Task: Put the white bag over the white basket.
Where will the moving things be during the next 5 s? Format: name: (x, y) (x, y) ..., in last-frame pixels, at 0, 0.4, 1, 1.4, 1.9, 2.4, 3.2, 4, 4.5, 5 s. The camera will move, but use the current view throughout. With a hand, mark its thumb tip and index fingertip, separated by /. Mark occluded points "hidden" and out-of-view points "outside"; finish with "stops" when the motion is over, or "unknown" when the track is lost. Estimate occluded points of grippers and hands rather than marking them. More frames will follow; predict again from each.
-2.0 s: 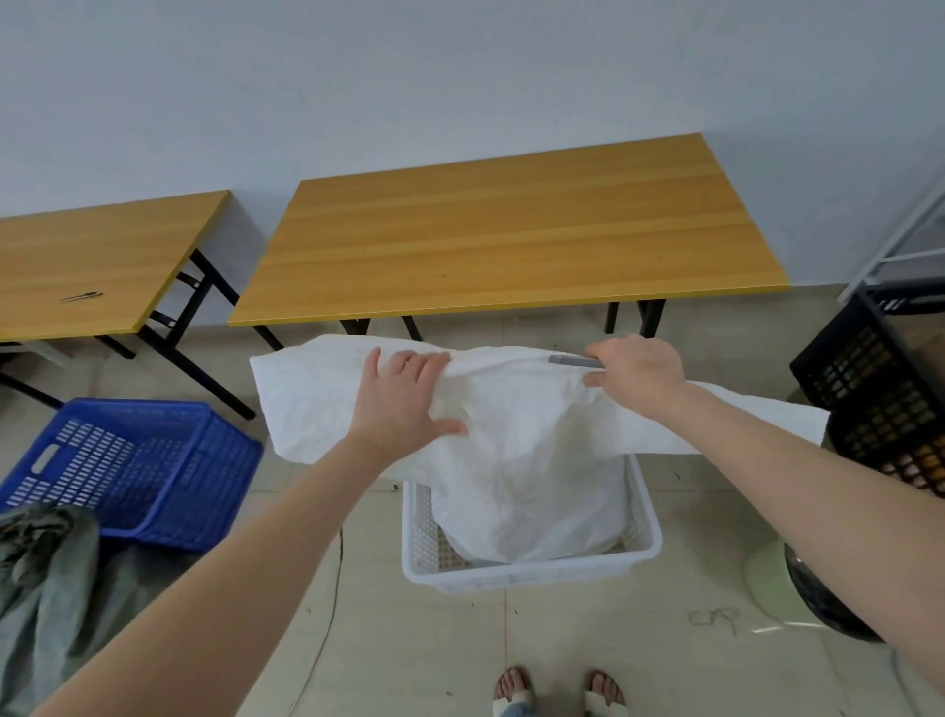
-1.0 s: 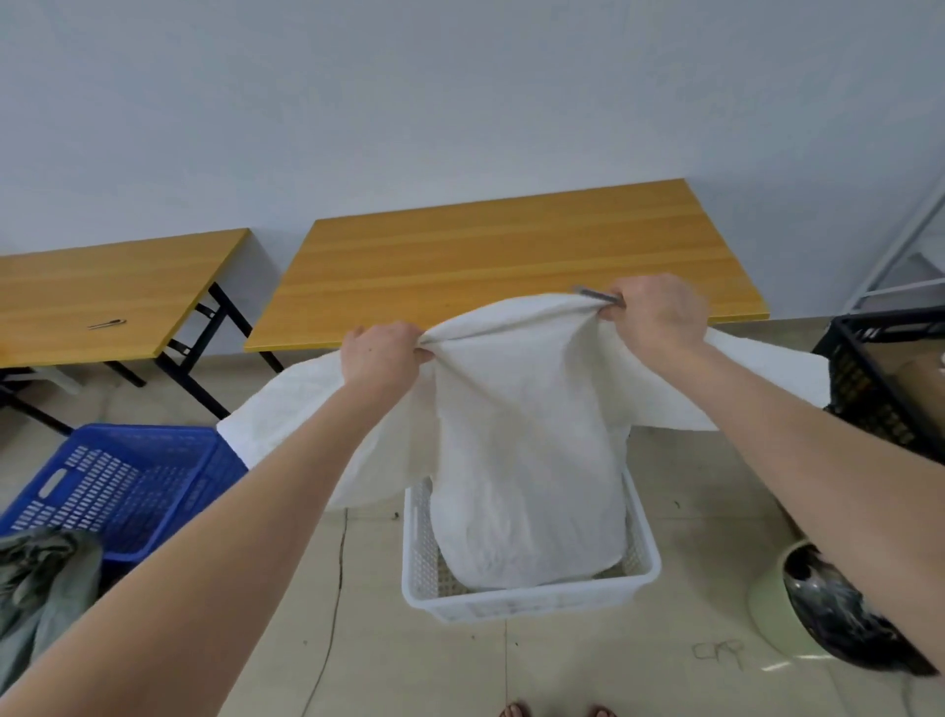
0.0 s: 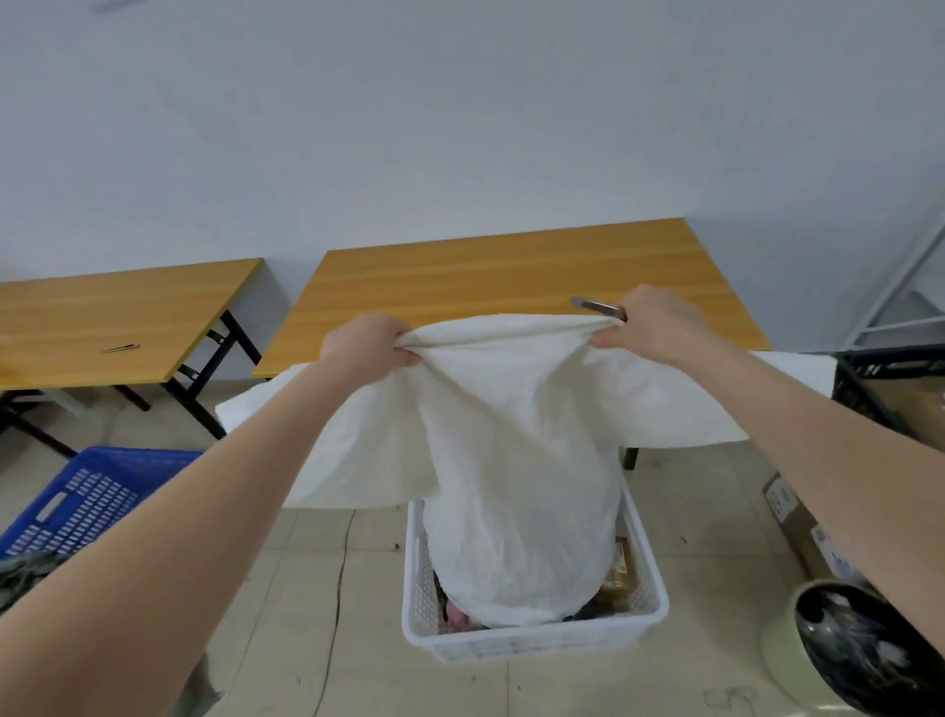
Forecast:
white woven sack: (517, 451) (514, 478) (515, 487) (516, 465) (519, 453) (518, 457) (520, 434) (504, 422) (509, 439) (508, 420)
silver utility knife: (605, 309) (563, 394) (570, 379) (591, 342) (603, 302) (600, 304) (621, 259) (613, 241) (593, 282) (599, 235)
left hand: (415, 353)/(406, 355) (439, 417)/(432, 435) (422, 422)/(429, 413) (424, 377)/(411, 381) (411, 343)/(403, 340) (402, 330)/(390, 334) (390, 312)/(381, 317) (372, 294)/(369, 296) (373, 342)/(369, 346) (362, 301)/(363, 312)
right hand: (591, 335)/(629, 338) (552, 433)/(549, 377) (565, 387)/(579, 399) (591, 342)/(606, 360) (594, 314)/(617, 327) (596, 305)/(617, 323) (613, 278)/(638, 292) (603, 251)/(609, 267) (593, 281)/(596, 295) (599, 241)/(599, 246)

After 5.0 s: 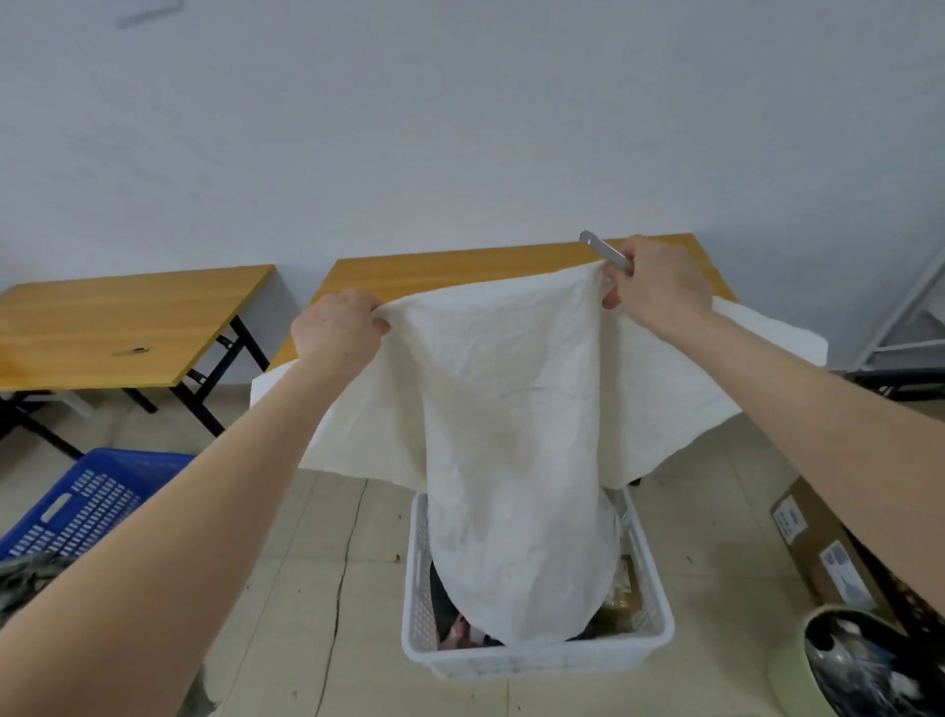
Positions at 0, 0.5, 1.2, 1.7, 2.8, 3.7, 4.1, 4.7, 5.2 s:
white woven sack: (517, 436) (521, 406) (514, 408) (522, 446) (527, 445) (537, 400) (533, 407) (528, 440) (530, 463)
silver utility knife: (611, 254) (643, 204) (619, 212) (611, 264) (594, 283) (628, 211) (614, 208) (603, 279) (611, 310)
left hand: (375, 314)/(375, 325) (366, 255)/(373, 266) (356, 274)/(373, 274) (436, 354)/(418, 357) (428, 310)/(415, 319) (410, 255)/(405, 261) (405, 254)/(402, 258) (407, 329)/(407, 329) (412, 370)/(414, 379)
right hand: (612, 260)/(611, 266) (639, 216)/(646, 225) (621, 219)/(636, 231) (598, 275)/(608, 295) (598, 286)/(604, 297) (622, 227)/(632, 235) (621, 218)/(622, 222) (604, 289)/(606, 286) (608, 322)/(608, 329)

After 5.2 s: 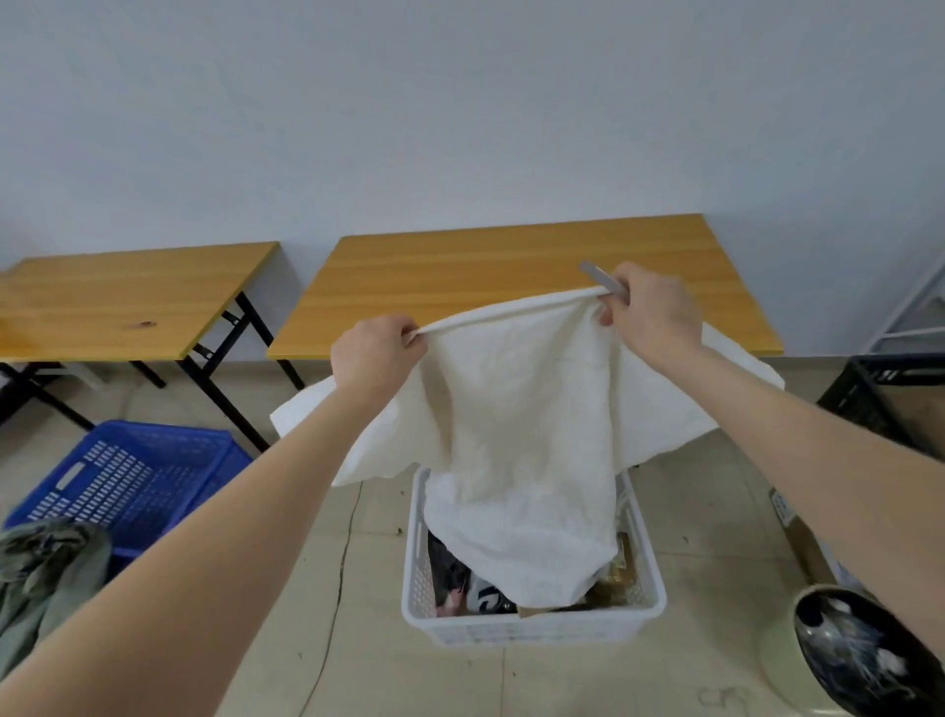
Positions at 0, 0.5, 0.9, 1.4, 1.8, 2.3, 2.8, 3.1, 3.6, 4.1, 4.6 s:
white woven sack: (524, 432) (529, 421) (531, 428) (526, 461) (527, 461) (526, 351) (526, 382) (524, 406) (522, 386) (526, 353) (541, 358)
silver utility knife: (608, 282) (618, 241) (608, 271) (603, 341) (596, 342) (635, 133) (631, 194) (583, 299) (582, 237) (600, 183) (632, 169)
left hand: (410, 339)/(412, 348) (405, 288)/(402, 288) (407, 327)/(401, 332) (411, 388)/(409, 391) (404, 388)/(408, 387) (382, 208)/(387, 199) (405, 245)/(409, 246) (426, 272)/(442, 279) (458, 312)/(423, 249) (415, 208)/(423, 196) (442, 217)/(437, 211)
right hand: (605, 294)/(605, 301) (612, 251)/(611, 266) (606, 278)/(609, 290) (597, 347)/(600, 358) (595, 350)/(595, 358) (640, 148)/(640, 160) (629, 212)/(630, 223) (542, 327)/(564, 259) (552, 270)/(589, 273) (581, 206)/(595, 216) (615, 190)/(620, 210)

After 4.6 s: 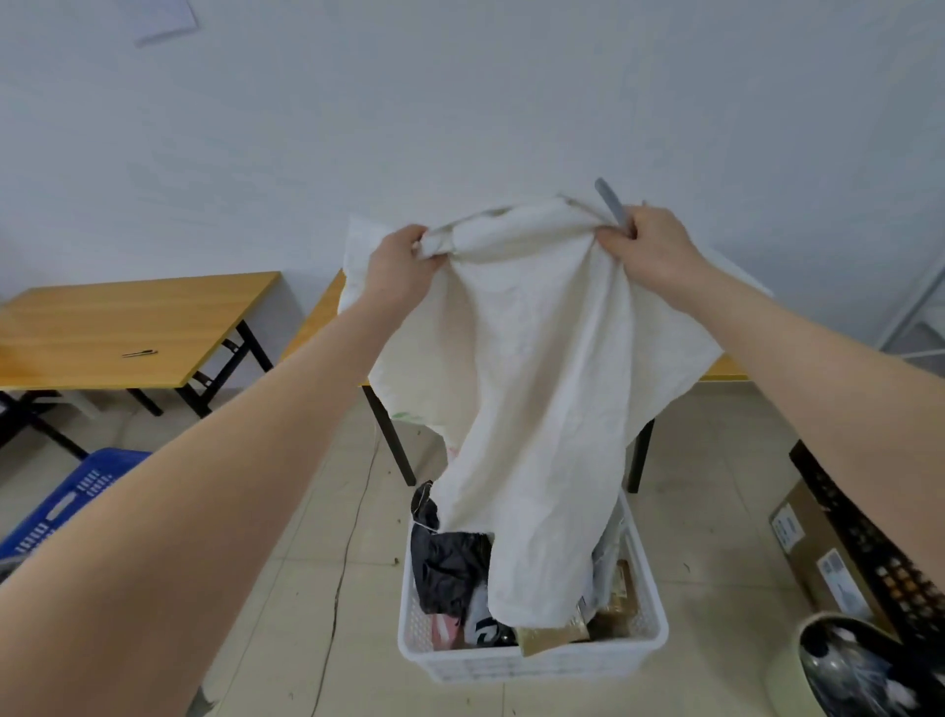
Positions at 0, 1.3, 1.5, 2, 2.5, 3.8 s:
white woven sack: (534, 384) (527, 458) (527, 464) (526, 462) (522, 471) (529, 432)
silver utility knife: (616, 208) (557, 311) (522, 379) (539, 353) (514, 402) (544, 291)
left hand: (439, 252)/(435, 247) (483, 385)/(462, 387) (499, 390)/(472, 391) (476, 422)/(476, 351) (473, 406)/(454, 413) (465, 334)/(460, 343)
right hand: (600, 227)/(606, 245) (525, 342)/(555, 318) (512, 413)/(523, 359) (526, 379)/(552, 376) (506, 437)/(505, 361) (532, 309)/(540, 317)

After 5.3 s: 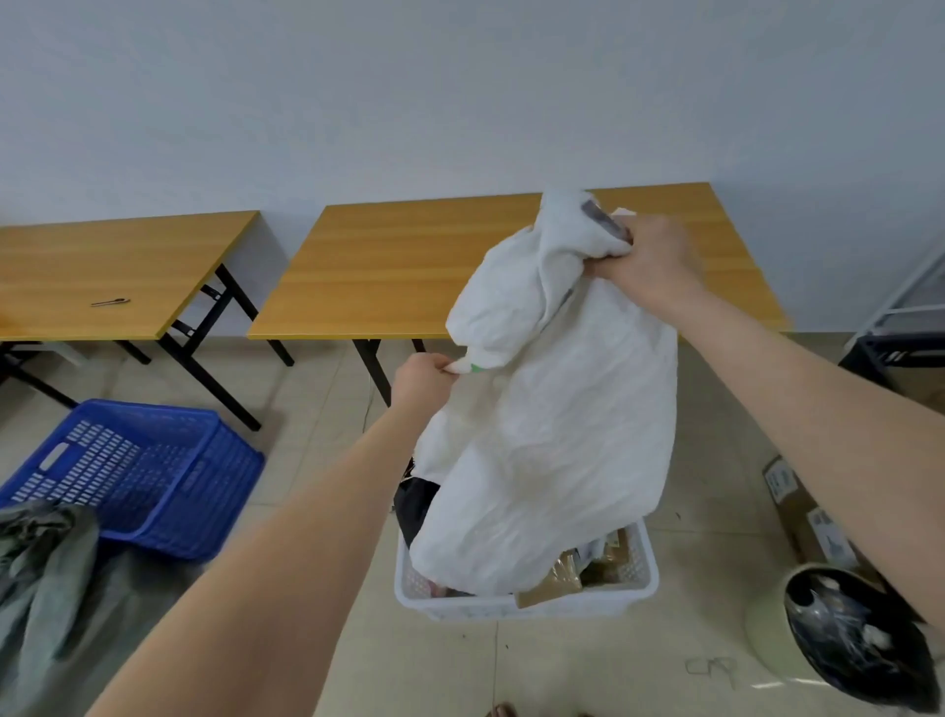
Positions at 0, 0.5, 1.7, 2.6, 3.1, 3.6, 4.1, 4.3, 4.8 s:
white woven sack: (554, 407) (556, 417) (587, 373) (569, 411) (550, 428) (541, 420) (569, 419) (589, 403) (582, 423)
silver utility knife: (608, 223) (532, 308) (584, 233) (554, 305) (541, 337) (511, 334) (593, 298) (615, 303) (620, 301)
left hand: (452, 367)/(457, 376) (494, 338)/(504, 344) (480, 386)/(450, 350) (484, 333)/(528, 346) (410, 388)/(412, 375) (491, 351)/(508, 370) (482, 340)/(508, 343) (509, 313)/(524, 324) (459, 355)/(454, 360)
right hand: (578, 260)/(595, 264) (518, 381)/(540, 281) (609, 254)/(591, 241) (529, 385)/(561, 312) (570, 349)/(559, 321) (534, 353)/(527, 328) (539, 328)/(588, 282) (558, 317)/(575, 317) (566, 343)/(592, 319)

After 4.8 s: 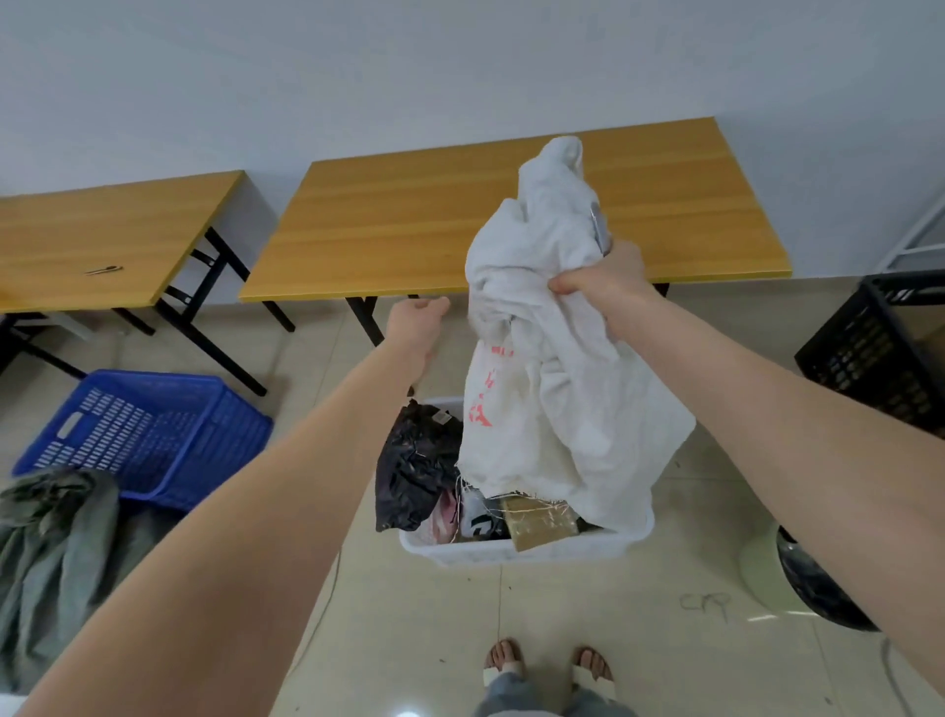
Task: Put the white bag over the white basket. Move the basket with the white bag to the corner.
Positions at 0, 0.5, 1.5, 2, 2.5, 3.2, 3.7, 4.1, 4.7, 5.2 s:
white woven sack: (564, 362) (557, 355) (475, 398) (507, 428) (533, 439) (534, 438) (532, 437) (530, 436) (511, 422) (477, 386)
silver utility knife: (601, 234) (542, 246) (460, 352) (480, 395) (497, 404) (494, 405) (493, 405) (490, 406) (487, 383) (486, 332)
black plastic parcel: (418, 464) (418, 464) (389, 441) (407, 452) (418, 461) (422, 467) (421, 462) (428, 457) (409, 449) (409, 449)
left hand: (440, 299)/(437, 306) (380, 384)/(384, 383) (380, 457)/(368, 454) (417, 462)/(387, 462) (420, 472)/(414, 475) (416, 477)/(406, 481) (412, 463)/(379, 457) (424, 472)/(424, 467) (443, 403)/(430, 403) (447, 353)/(455, 359)
right hand: (546, 281)/(573, 254) (512, 293)/(531, 275) (448, 370)/(464, 365) (466, 408)/(486, 406) (484, 417)/(504, 413) (484, 419)/(502, 415) (482, 418)/(501, 414) (478, 418)/(498, 413) (472, 395)/(487, 394) (451, 346)/(459, 349)

